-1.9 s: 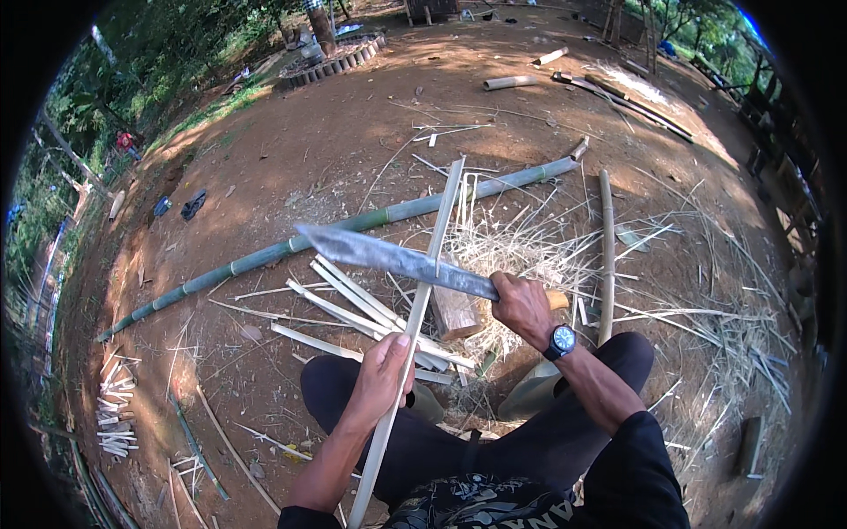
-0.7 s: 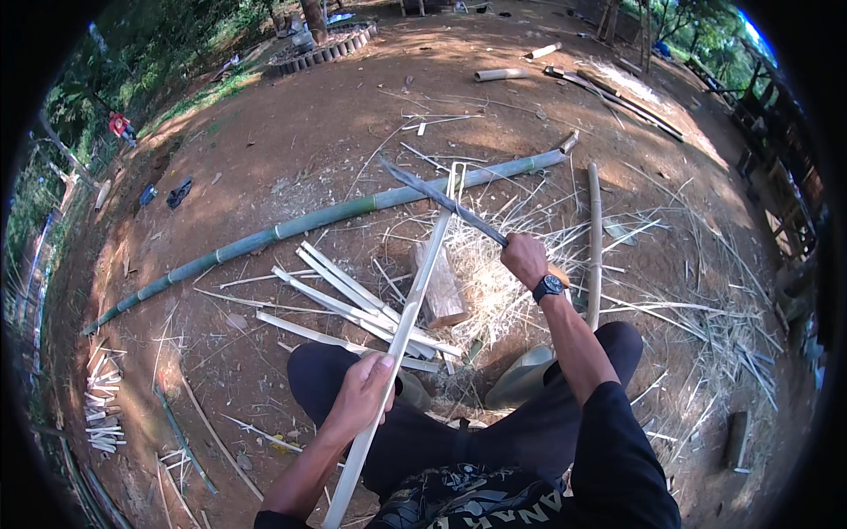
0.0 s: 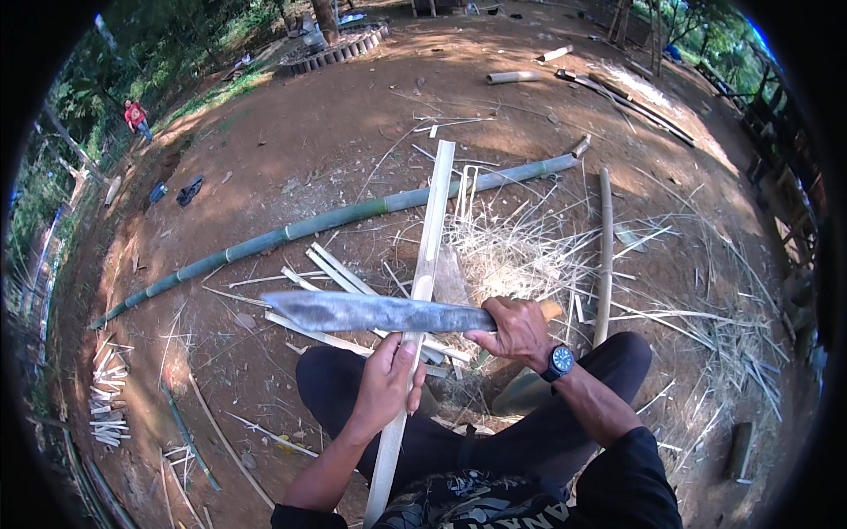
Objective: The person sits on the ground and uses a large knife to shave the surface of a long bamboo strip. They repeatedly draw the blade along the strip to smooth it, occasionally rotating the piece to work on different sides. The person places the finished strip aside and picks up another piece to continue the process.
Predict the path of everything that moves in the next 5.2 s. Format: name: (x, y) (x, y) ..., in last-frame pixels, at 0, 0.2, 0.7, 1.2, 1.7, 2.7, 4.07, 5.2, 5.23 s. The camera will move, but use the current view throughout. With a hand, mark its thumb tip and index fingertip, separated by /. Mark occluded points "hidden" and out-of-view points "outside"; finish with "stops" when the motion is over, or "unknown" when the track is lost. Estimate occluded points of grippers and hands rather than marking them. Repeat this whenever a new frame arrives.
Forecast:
large machete with wooden handle: (413, 316) (428, 282) (432, 282) (468, 235) (518, 196) (439, 293) (550, 165) (584, 160) (587, 159)
long flat bamboo strip: (414, 331) (413, 333) (427, 336) (435, 335) (445, 334) (433, 321) (450, 322) (448, 298) (447, 298)
left hand: (412, 344)/(421, 350) (412, 349)/(420, 357) (421, 362)/(428, 372) (424, 375)/(429, 386) (432, 376)/(437, 385) (431, 356)/(433, 337) (431, 385)/(433, 363) (417, 366)/(411, 331) (415, 363)/(408, 326)
right hand: (466, 333)/(496, 317) (468, 315)/(501, 304) (484, 297)/(513, 290) (511, 260)/(537, 266) (539, 227)/(557, 248) (481, 313)/(515, 295) (569, 212)/(582, 238) (577, 194)/(556, 221) (572, 192)/(552, 215)

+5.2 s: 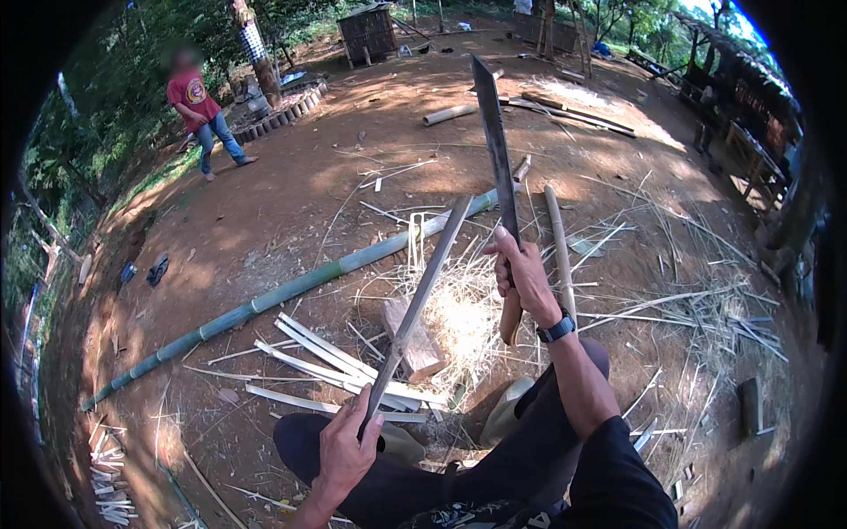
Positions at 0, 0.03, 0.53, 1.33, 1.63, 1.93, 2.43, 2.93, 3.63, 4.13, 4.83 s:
large machete with wooden handle: (504, 192) (506, 191) (543, 182) (559, 172) (447, 215) (406, 295) (428, 268) (458, 226) (552, 177) (560, 199) (634, 238)
long flat bamboo strip: (396, 352) (394, 352) (371, 346) (408, 378) (390, 372) (398, 366) (408, 359) (419, 361) (433, 353) (448, 352) (481, 369)
left hand: (379, 418)/(367, 388) (376, 415)/(363, 384) (354, 393)/(333, 355) (382, 422)/(392, 436) (373, 388)/(391, 406) (385, 374)/(403, 392) (389, 382)/(406, 402) (397, 395)/(411, 418) (401, 399)/(411, 421) (410, 419)/(405, 408) (393, 455)/(390, 473)
right hand: (502, 228)/(490, 257) (495, 228)/(483, 253) (502, 201)/(509, 224) (516, 203)/(508, 226) (484, 285)/(490, 284) (483, 305)/(484, 296) (493, 287)/(496, 284) (514, 265)/(516, 262) (526, 211)/(508, 233) (522, 207)/(529, 223) (625, 276)/(615, 289)

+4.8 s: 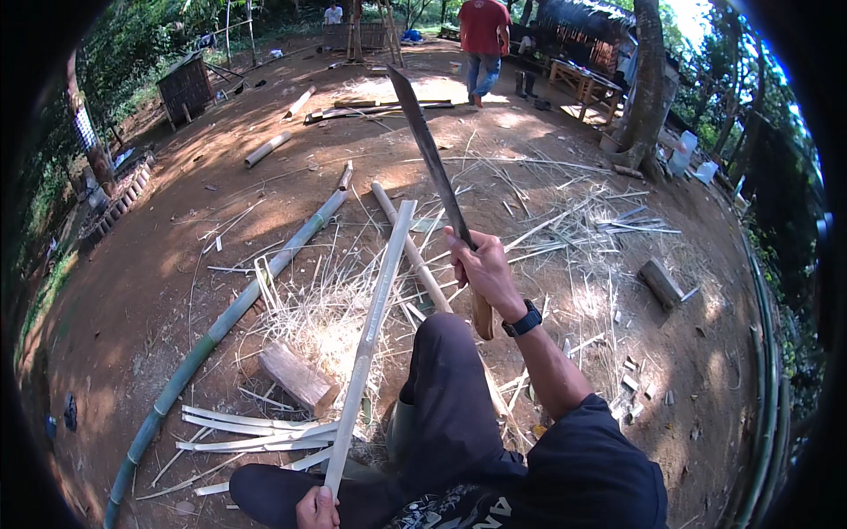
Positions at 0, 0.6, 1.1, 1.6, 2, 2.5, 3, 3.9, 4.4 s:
large machete with wooden handle: (447, 198) (490, 312) (484, 314) (472, 327) (462, 338) (452, 355) (463, 339) (427, 389) (485, 312)
long flat bamboo strip: (359, 377) (395, 408) (396, 403) (409, 381) (411, 379) (411, 383) (408, 392) (410, 395) (398, 395)
left hand: (325, 488)/(337, 505) (350, 462)/(355, 493) (346, 456)/(352, 489) (348, 456)/(348, 489) (349, 451)/(349, 487) (355, 449)/(353, 485) (360, 448)/(361, 484) (364, 448)/(373, 482) (358, 447)/(359, 476)
right hand: (450, 236)/(447, 251) (503, 335)/(500, 348) (495, 325)/(491, 340) (482, 343)/(494, 358) (477, 354)/(490, 369) (468, 373)/(481, 387) (472, 361)/(485, 377) (449, 409)/(462, 419) (487, 319)/(497, 334)

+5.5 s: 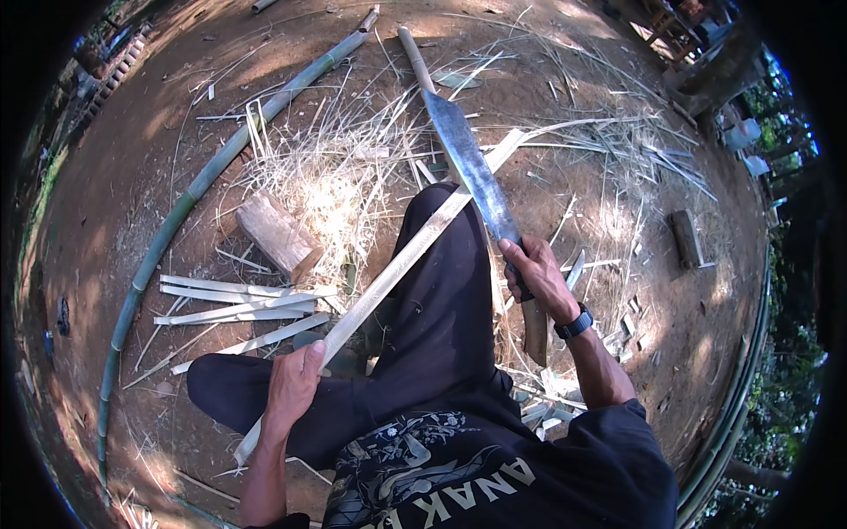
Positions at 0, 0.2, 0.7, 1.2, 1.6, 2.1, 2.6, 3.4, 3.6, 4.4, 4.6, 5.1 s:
large machete with wooden handle: (498, 220) (469, 238) (497, 226) (461, 256) (500, 202) (432, 245) (531, 175) (463, 214) (503, 187) (449, 227) (494, 186) (422, 250)
long flat bamboo strip: (384, 283) (383, 284) (386, 287) (393, 288) (391, 278) (375, 276) (387, 269) (374, 278) (373, 285) (369, 277) (369, 275) (359, 271)
left hand: (318, 341)/(318, 367) (321, 340)/(321, 368) (321, 341)/(321, 366) (331, 343)/(333, 368) (323, 352)/(329, 379) (314, 352)/(316, 375) (306, 363)/(298, 378) (290, 363)/(285, 373) (293, 366)/(288, 376) (293, 360)/(287, 377) (287, 363)/(283, 382) (285, 358)/(282, 379)
right hand: (505, 239)/(513, 264) (484, 267)/(497, 287) (502, 251)/(510, 276) (476, 285)/(487, 307) (509, 235)/(513, 260) (449, 284)/(466, 302) (536, 200)/(540, 226) (482, 255)/(493, 275) (510, 222)/(514, 246) (471, 267)/(487, 285) (503, 227)/(505, 250) (461, 284)/(478, 299)

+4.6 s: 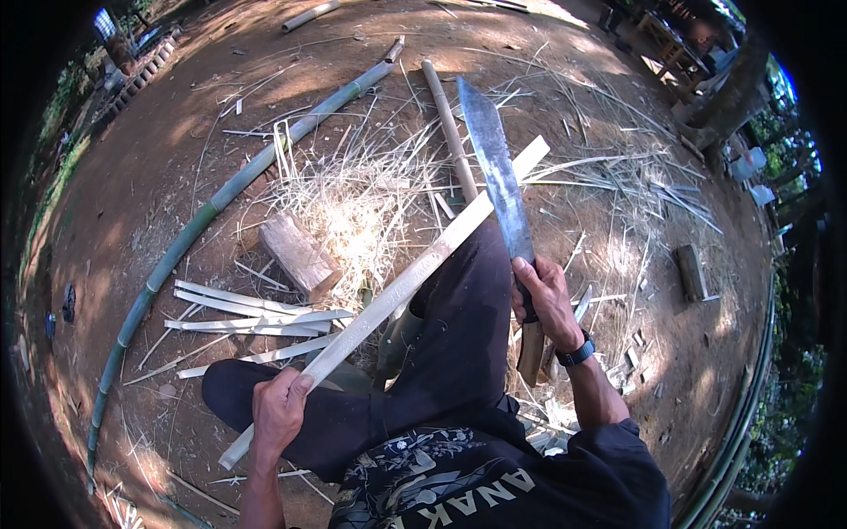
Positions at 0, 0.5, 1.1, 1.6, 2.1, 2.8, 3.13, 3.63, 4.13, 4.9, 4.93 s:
large machete with wooden handle: (511, 222) (443, 278) (485, 213) (477, 194) (401, 226) (408, 248) (407, 252) (392, 285) (386, 284) (349, 300) (343, 299)
long flat bamboo strip: (392, 298) (383, 294) (372, 297) (42, 270) (149, 322) (155, 348) (142, 354) (139, 364) (163, 387) (182, 413) (184, 415)
left hand: (308, 374)/(301, 392) (307, 369)/(301, 389) (306, 371)/(301, 392) (63, 332)/(83, 331) (102, 350)/(109, 332) (143, 356)/(146, 319) (124, 371)/(124, 347) (110, 372)/(122, 359) (113, 392)/(120, 377) (175, 389)/(181, 386) (177, 391)/(183, 386)
right hand: (518, 259)/(518, 281) (478, 310)/(491, 326) (495, 267)/(500, 289) (468, 231)/(468, 247) (379, 242)/(389, 234) (390, 246)/(398, 250) (391, 255)/(387, 248) (380, 296)/(385, 291) (378, 304)/(386, 299) (341, 330)/(350, 319) (338, 334)/(346, 321)

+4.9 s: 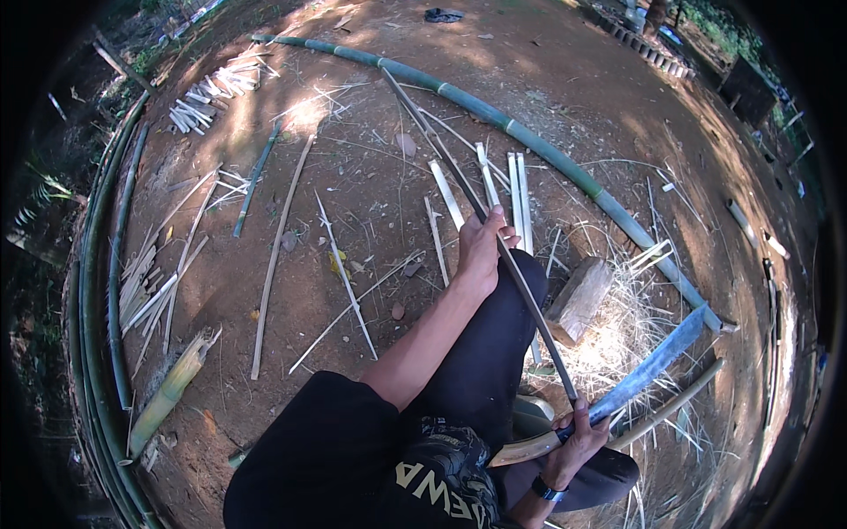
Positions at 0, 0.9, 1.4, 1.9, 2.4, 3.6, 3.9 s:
large machete with wooden handle: (611, 399) (564, 332) (560, 317) (662, 441) (645, 492) (639, 482) (634, 499)
long flat bamboo strip: (490, 229) (423, 202) (338, 199) (375, 215) (376, 234) stops
thin pointed bamboo sliver: (344, 275) (344, 275) (344, 275) (344, 275) (344, 258) (414, 227) (442, 260)
left hand: (496, 209)/(499, 216) (487, 277)/(488, 256) (392, 265)/(389, 251) (394, 273)/(400, 273) (377, 311)/(369, 308) (439, 310)/(429, 310) (454, 324)/(442, 320)
right hand: (584, 398)/(587, 398) (529, 345)/(540, 345) (536, 335)/(541, 334) (658, 436)/(649, 437) (647, 480)/(638, 479) (643, 478)/(638, 477) (637, 494)/(633, 492)

